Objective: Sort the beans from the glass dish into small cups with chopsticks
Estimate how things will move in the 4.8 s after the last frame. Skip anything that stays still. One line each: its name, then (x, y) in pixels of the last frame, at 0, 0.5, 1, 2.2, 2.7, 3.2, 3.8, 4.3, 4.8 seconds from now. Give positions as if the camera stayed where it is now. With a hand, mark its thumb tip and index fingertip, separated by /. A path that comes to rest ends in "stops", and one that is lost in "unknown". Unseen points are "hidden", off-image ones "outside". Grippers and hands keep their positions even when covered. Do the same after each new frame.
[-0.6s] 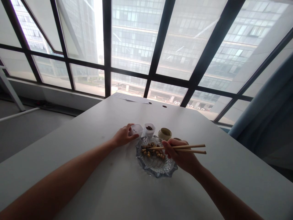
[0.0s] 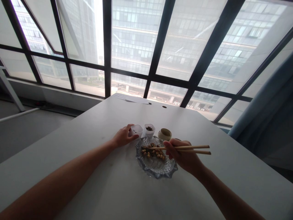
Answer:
pair of wooden chopsticks: (179, 149) (178, 149) (183, 143) (182, 132) (182, 137) (188, 153) (188, 158) (195, 161) (204, 172)
right hand: (164, 143)/(168, 155) (163, 144)/(168, 156) (170, 136)/(171, 146) (173, 123)/(169, 132) (168, 130)/(167, 141) (176, 144)/(174, 155) (172, 152)/(175, 161) (191, 149)/(186, 157) (200, 160)/(188, 164)

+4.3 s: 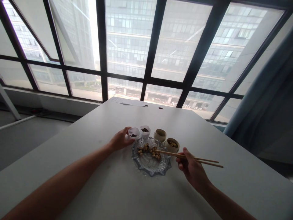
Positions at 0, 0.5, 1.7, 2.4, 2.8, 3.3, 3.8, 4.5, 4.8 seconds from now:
pair of wooden chopsticks: (188, 158) (195, 168) (196, 168) (211, 160) (214, 156) (225, 157) (223, 157) (180, 146) (186, 151)
left hand: (134, 140)/(132, 129) (133, 140)/(132, 129) (139, 132)/(135, 119) (163, 142)/(160, 131) (163, 141)/(160, 130) (177, 153)/(176, 142) (172, 148)/(172, 136) (135, 133)/(132, 127) (136, 134)/(133, 127)
right hand: (183, 147)/(180, 155) (190, 156)/(181, 162) (190, 156)/(179, 162) (209, 147)/(194, 151) (212, 145)/(198, 148) (220, 143)/(207, 150) (220, 144)/(204, 150) (169, 140)/(168, 148) (173, 143)/(171, 151)

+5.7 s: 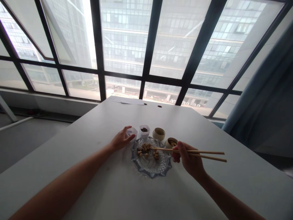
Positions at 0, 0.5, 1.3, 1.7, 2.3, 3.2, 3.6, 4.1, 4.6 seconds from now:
pair of wooden chopsticks: (188, 152) (186, 157) (189, 158) (189, 158) (204, 151) (204, 142) (183, 145) (192, 159) (192, 163)
left hand: (135, 135)/(131, 128) (136, 138)/(129, 125) (132, 138)/(131, 128) (132, 138)/(128, 126) (163, 137)/(159, 126) (163, 141)/(160, 130) (149, 127)/(146, 120) (125, 128)/(125, 126) (127, 131)/(125, 127)
right hand: (178, 142)/(174, 150) (186, 147)/(180, 155) (188, 148)/(180, 154) (188, 148)/(180, 154) (204, 140)/(194, 146) (196, 130)/(188, 143) (171, 140)/(173, 151) (177, 155)/(180, 166) (174, 159)/(179, 172)

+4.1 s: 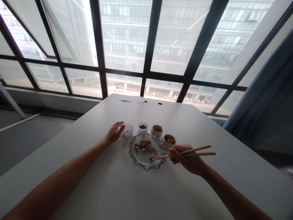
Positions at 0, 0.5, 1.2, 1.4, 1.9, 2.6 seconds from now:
pair of wooden chopsticks: (183, 154) (182, 157) (180, 150) (181, 151) (183, 144) (192, 163)
left hand: (124, 125)/(124, 123) (125, 127)/(125, 124) (126, 129)/(126, 125) (126, 129)/(126, 125) (127, 130)/(126, 125) (129, 136)/(126, 128)
right hand: (169, 150)/(172, 160) (167, 154)/(171, 165) (167, 145)/(171, 155) (165, 148)/(170, 158) (175, 136)/(173, 145) (178, 152)/(174, 158)

